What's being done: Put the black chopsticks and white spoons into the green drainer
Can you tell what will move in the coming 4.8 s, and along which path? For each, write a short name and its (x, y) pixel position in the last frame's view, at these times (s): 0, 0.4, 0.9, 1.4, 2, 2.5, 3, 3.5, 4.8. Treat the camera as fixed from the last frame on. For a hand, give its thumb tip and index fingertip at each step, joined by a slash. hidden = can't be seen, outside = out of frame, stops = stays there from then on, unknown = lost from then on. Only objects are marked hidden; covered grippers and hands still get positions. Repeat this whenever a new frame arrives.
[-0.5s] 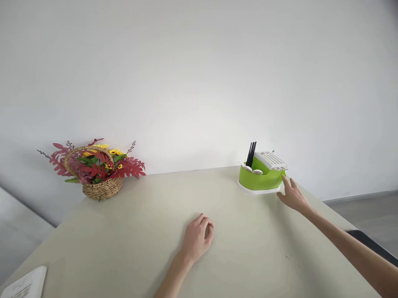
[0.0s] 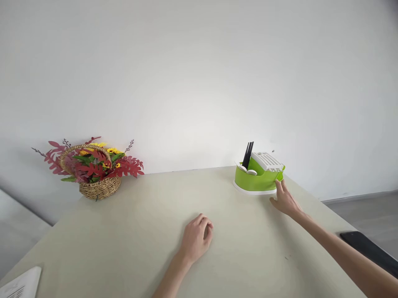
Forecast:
green utensil drainer: (259, 176) (247, 177) (226, 180) (210, 187) (191, 202) (202, 212) (212, 227) stops
bunch of black chopsticks: (248, 156) (235, 158) (214, 162) (196, 169) (175, 184) (184, 191) (191, 202) stops
bunch of white spoons: (246, 170) (232, 171) (209, 174) (186, 181) (162, 200) (171, 210) (178, 232) (184, 241) (184, 241)
left hand: (207, 229)/(212, 230) (207, 228)/(212, 230) (207, 229)/(212, 231) (207, 229)/(212, 230) (204, 246)/(209, 245) outside outside outside (182, 190)/(175, 184)
right hand: (271, 196)/(275, 179) (264, 199)/(263, 180) (247, 203)/(241, 182) (232, 213)/(222, 192) (214, 231)/(205, 205) (227, 242)/(214, 215) (244, 262)/(227, 230) (250, 272)/(246, 239) (253, 273)/(242, 250)

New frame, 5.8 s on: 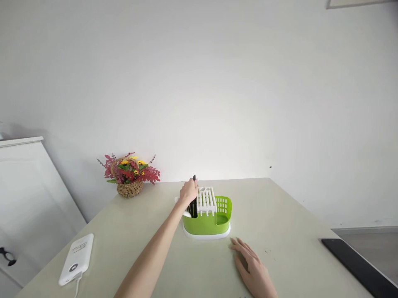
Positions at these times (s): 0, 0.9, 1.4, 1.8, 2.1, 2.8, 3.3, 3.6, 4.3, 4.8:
bunch of black chopsticks: (193, 203) (161, 225) (139, 240) stops

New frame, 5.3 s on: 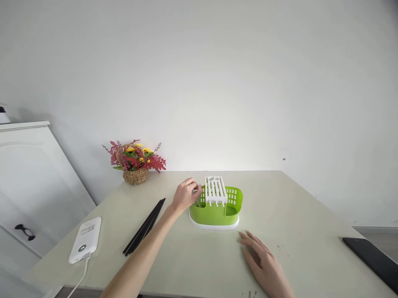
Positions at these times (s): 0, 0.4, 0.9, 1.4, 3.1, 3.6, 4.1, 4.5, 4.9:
green utensil drainer: (215, 206) (215, 206) (215, 206) (215, 206) (215, 206) (215, 206) (212, 208) (191, 187) (170, 181)
bunch of white spoons: (195, 195) (194, 197) (193, 188) (163, 191) (165, 229) stops
left hand: (199, 185)/(198, 193) (200, 184)/(194, 194) (191, 160)/(186, 172) (162, 164)/(163, 174) (176, 200)/(173, 210) (182, 177)/(185, 169) (232, 206)/(228, 189) (196, 179)/(197, 169) (171, 174)/(172, 166)

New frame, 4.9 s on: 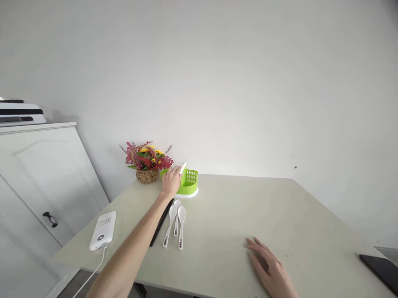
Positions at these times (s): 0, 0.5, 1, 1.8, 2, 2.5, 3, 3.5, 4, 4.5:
left hand: (182, 174)/(183, 167) (227, 252)/(227, 234) (220, 261)/(222, 242) (213, 251)/(217, 262) (213, 250)/(216, 263) (213, 251)/(216, 264) (214, 252)/(217, 264) (214, 253)/(218, 264) (165, 246)/(170, 245) (160, 238)/(150, 228)

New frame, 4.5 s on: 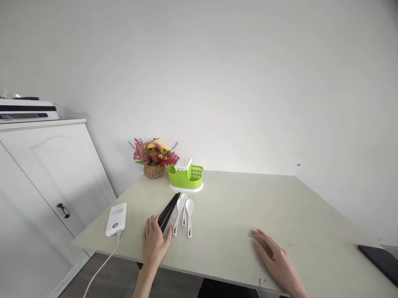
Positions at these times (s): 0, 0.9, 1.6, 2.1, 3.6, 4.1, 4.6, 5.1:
bunch of black chopsticks: (166, 214) (167, 213) (167, 211) (164, 210) (218, 218) (218, 224) stops
left hand: (169, 226)/(159, 217) (165, 227)/(162, 216) (165, 220)/(166, 212) (161, 215)/(164, 211) (213, 228)/(217, 218) (199, 223)/(191, 215) (192, 228)/(183, 213) (192, 231)/(187, 216)

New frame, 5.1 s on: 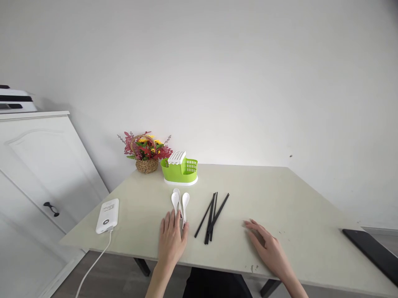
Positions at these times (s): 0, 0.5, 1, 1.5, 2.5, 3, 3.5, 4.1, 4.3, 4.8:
green utensil drainer: (180, 170) (180, 170) (180, 170) (180, 170) (180, 170) (180, 170) (180, 170) (180, 170) (180, 169) (201, 172)
bunch of white spoons: (180, 208) (180, 207) (179, 204) (182, 201) (239, 211) (239, 212) (240, 212) (234, 219) stops
left hand: (186, 225)/(181, 210) (182, 224)/(177, 208) (180, 209)/(173, 202) (181, 206)/(180, 205) (232, 224)/(236, 210) (232, 221)/(235, 212) (243, 220)/(236, 212) (187, 167)/(184, 157) (184, 169)/(183, 157) (205, 173)/(206, 159)

